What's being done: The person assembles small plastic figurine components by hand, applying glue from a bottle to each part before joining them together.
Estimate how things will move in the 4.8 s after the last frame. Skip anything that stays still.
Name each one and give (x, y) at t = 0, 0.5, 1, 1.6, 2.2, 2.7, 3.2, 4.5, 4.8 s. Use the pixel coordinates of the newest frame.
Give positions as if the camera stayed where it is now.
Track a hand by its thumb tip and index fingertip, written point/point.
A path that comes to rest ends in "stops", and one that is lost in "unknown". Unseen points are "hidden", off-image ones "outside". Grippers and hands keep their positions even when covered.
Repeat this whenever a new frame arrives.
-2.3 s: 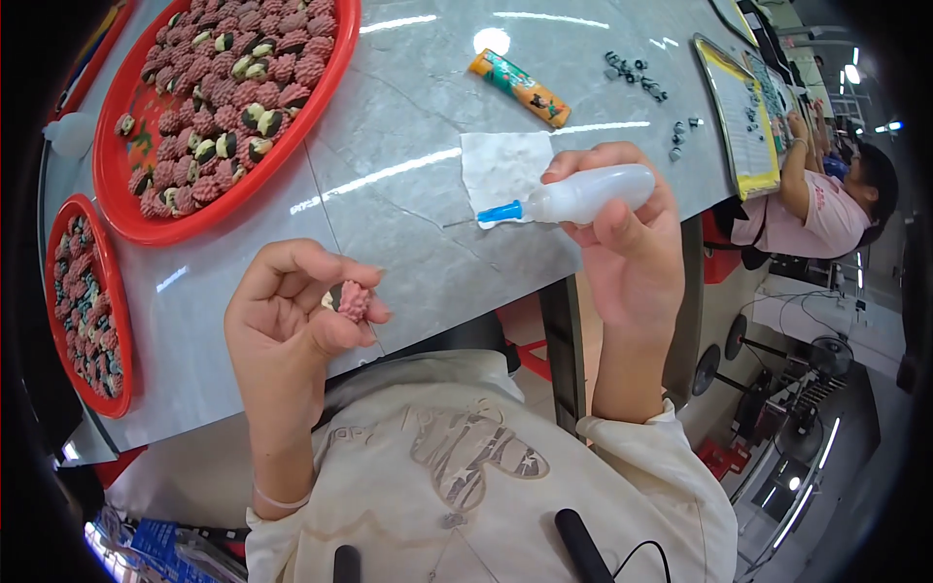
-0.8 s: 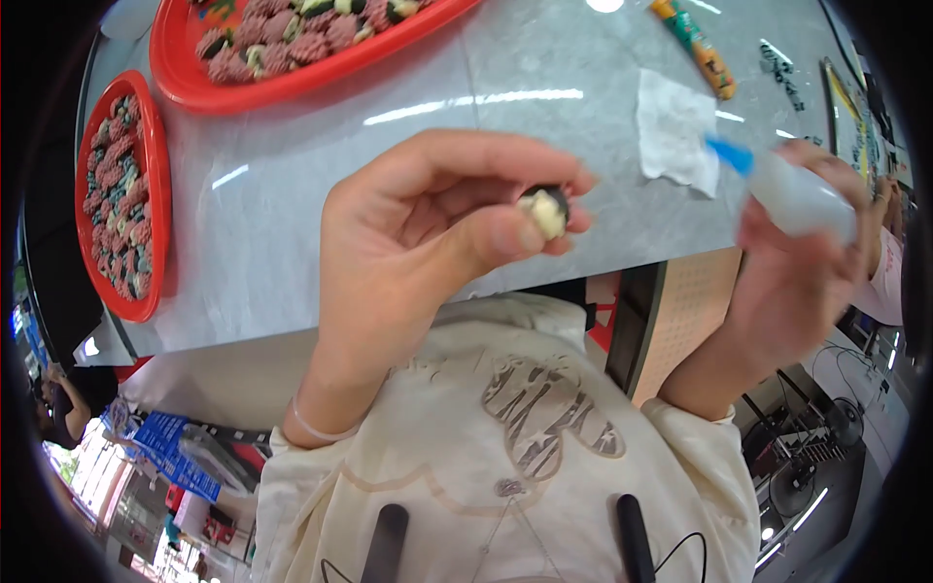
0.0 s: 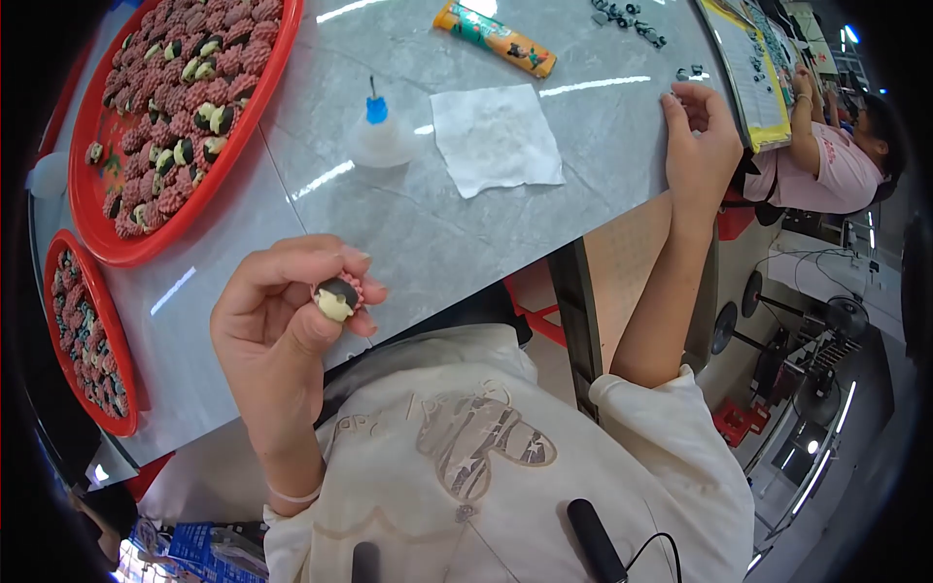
glue bottle with blue needle tip: (380, 138) (380, 138) (380, 138) (380, 138) (380, 138) (380, 138) (380, 138) (567, 180) (583, 229)
pink-haired figurine head: (338, 296) (349, 302) (355, 294) (367, 297) (95, 327) hidden hidden hidden hidden
blue-grey figurine body: (671, 96) (571, 209) (407, 288) (384, 299) (104, 330) hidden hidden hidden hidden
left hand: (329, 313)/(327, 256) (335, 319)/(341, 241) (348, 322)/(339, 237) (368, 337)/(346, 266) (129, 325)/(103, 287) (99, 304)/(71, 272) (86, 228)/(94, 194) (347, 300)/(359, 220) (345, 297)/(359, 224)
right hand: (670, 95)/(680, 86) (602, 237)/(574, 160) (427, 329)/(421, 235) (382, 316)/(392, 287) (499, 302)/(492, 215) (486, 235)/(471, 205) (521, 203)/(508, 185) (645, 201)/(570, 106) (691, 304)/(637, 155)

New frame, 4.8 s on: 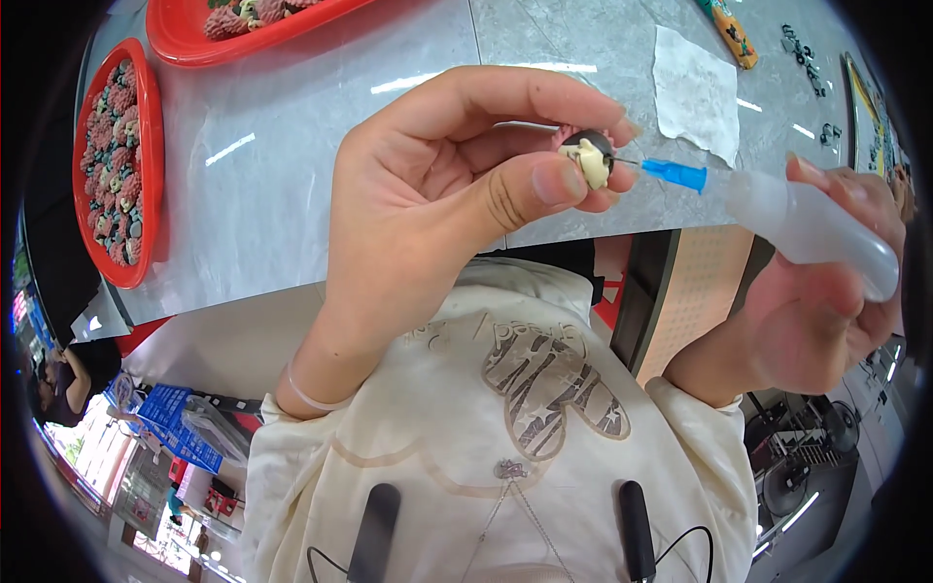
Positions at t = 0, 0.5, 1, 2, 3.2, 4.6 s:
glue bottle with blue needle tip: (799, 222) (847, 187) (632, 10) stops
pink-haired figurine head: (588, 156) (588, 142) (553, 152) (608, 178) (203, 65) hidden
blue-grey figurine body: hidden hidden hidden (745, 201) (226, 59) hidden
left hand: (591, 167)/(586, 100) (596, 152)/(593, 90) (551, 160)/(548, 108) (627, 185)/(586, 105) (244, 95)/(235, 25) unknown
right hand: (847, 327)/(839, 186) (849, 241)/(847, 155) (697, 59)/(724, 21) (767, 238)/(759, 169) (702, 278)/(720, 160) (687, 67)/(693, 24)

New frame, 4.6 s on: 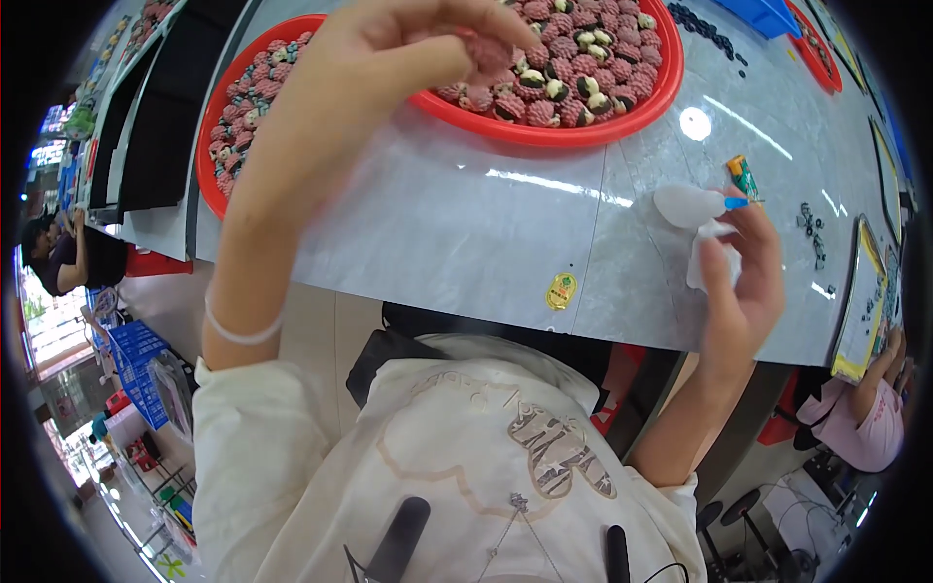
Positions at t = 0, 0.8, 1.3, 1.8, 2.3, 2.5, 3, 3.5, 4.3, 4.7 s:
glue bottle with blue needle tip: (690, 206) (750, 310) (730, 324) (742, 256) (685, 221) stops
pink-haired figurine head: (485, 54) (615, 267) (614, 277) (624, 278) (615, 290) (609, 289) (630, 296) (627, 288) (622, 294) (482, 182)
blue-grey figurine body: hidden hidden hidden hidden (817, 231) (811, 232) (733, 313) (655, 304) (637, 301) (510, 191)
left hand: (516, 59)/(517, 33) (619, 277)/(622, 230) (621, 286)/(624, 245) (639, 278)/(627, 250) (617, 290)/(613, 262) (612, 291)/(608, 262) (638, 300)/(628, 248) (628, 301)/(610, 242) (620, 314)/(623, 269) (521, 226)/(520, 161)
right hand: (714, 238)/(727, 208) (791, 349)/(781, 267) (764, 389)/(779, 293) (742, 289)/(775, 264) (817, 241)/(824, 230) (812, 240)/(819, 225) (743, 330)/(744, 278) (652, 334)/(673, 295) (634, 314)/(658, 310) (660, 356)/(685, 308)

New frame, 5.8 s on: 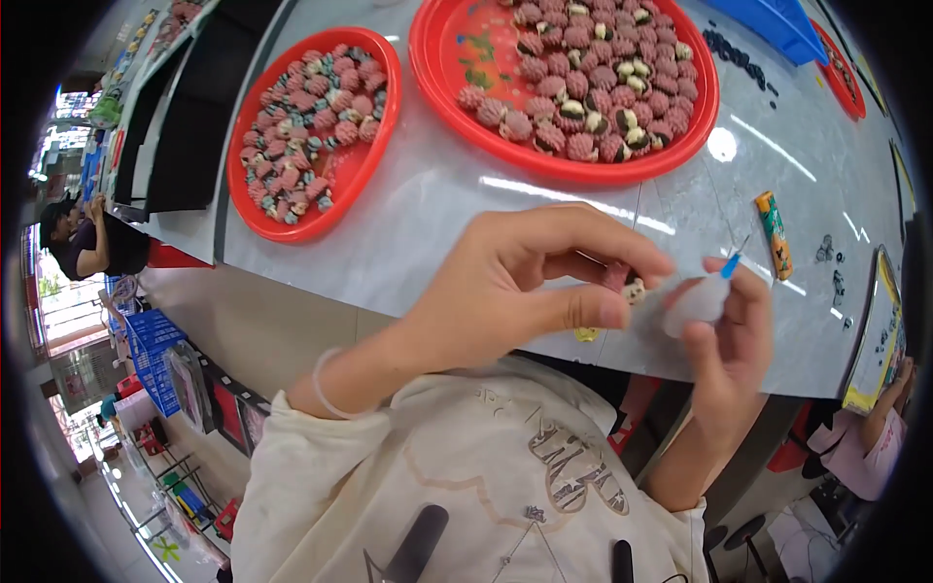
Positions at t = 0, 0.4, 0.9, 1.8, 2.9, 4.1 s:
glue bottle with blue needle tip: (700, 303) (791, 349) (767, 364) (700, 264) stops
pink-haired figurine head: (627, 284) (648, 300) (649, 309) (639, 317) (656, 327) (550, 239)
blue-grey figurine body: hidden hidden hidden hidden (720, 360) (572, 252)
left hand: (622, 323)/(642, 274) (651, 309)/(654, 272) (653, 319)/(653, 278) (645, 322)/(635, 288) (661, 337)/(657, 292) (548, 256)/(559, 210)
right hand: (697, 318)/(714, 273) (797, 388)/(814, 308) (781, 424)/(797, 338) (756, 284)/(779, 257) (726, 379)/(740, 332) (655, 395)/(692, 341)

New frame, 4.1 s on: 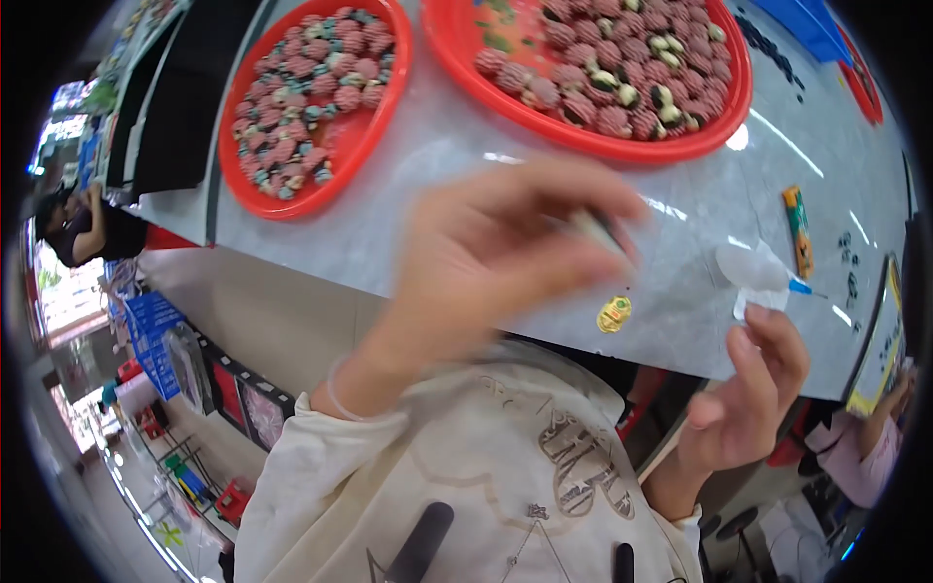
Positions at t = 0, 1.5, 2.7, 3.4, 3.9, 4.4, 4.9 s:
glue bottle with blue needle tip: (754, 270) (771, 321) (802, 363) (748, 255) stops
pink-haired figurine head: hidden (671, 279) (681, 299) (678, 307) (675, 305) (668, 313) (690, 325)
blue-grey figurine body: hidden hidden hidden hidden hidden (840, 265) (817, 370)
left hand: (586, 245)/(594, 191) (677, 286)/(671, 238) (689, 312)/(684, 267) (686, 313)/(675, 278) (685, 310)/(671, 277) (676, 317)/(664, 283) (689, 329)/(695, 290)
right hand: (685, 398)/(723, 340) (774, 351)/(770, 278) (808, 416)/(836, 340) (848, 273)/(857, 262) (839, 256)/(845, 250) (846, 278)/(849, 263) (821, 392)/(827, 354)

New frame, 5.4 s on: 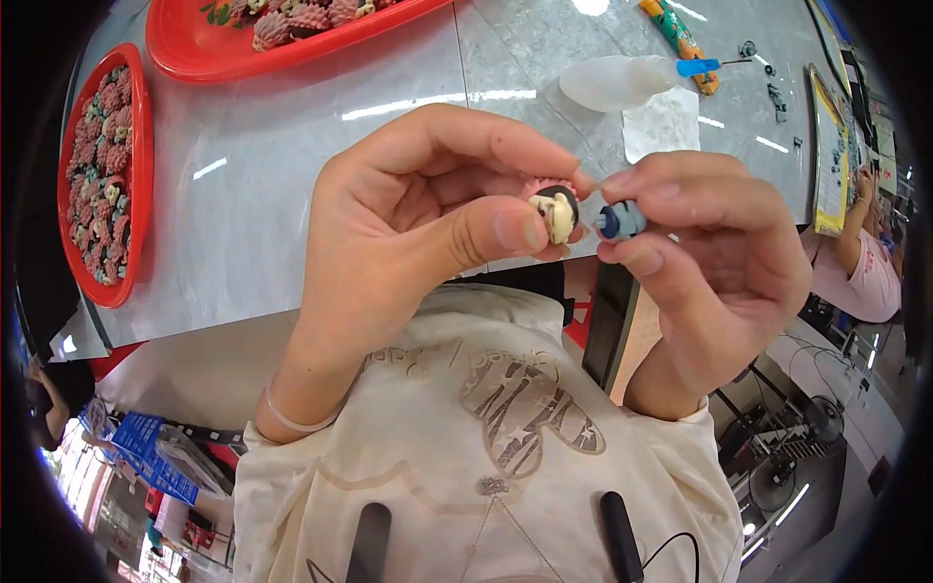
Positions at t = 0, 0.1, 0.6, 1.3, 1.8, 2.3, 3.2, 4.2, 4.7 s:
pink-haired figurine head: (553, 208) (559, 215) (564, 224) hidden hidden hidden hidden hidden hidden
blue-grey figurine body: (620, 220) (606, 230) (597, 231) hidden hidden hidden hidden hidden hidden
left hand: (560, 227)/(534, 150) (560, 230)/(534, 152) (559, 242)/(546, 176) (114, 215)/(107, 181) (132, 156)/(94, 126) unknown
right hand: (631, 243)/(664, 191) (622, 251)/(659, 207) (612, 234)/(634, 233) (676, 209)/(688, 167) (662, 199)/(666, 181) (678, 202)/(682, 189) (672, 216)/(671, 203) (668, 211)/(662, 193) (672, 211)/(668, 194)

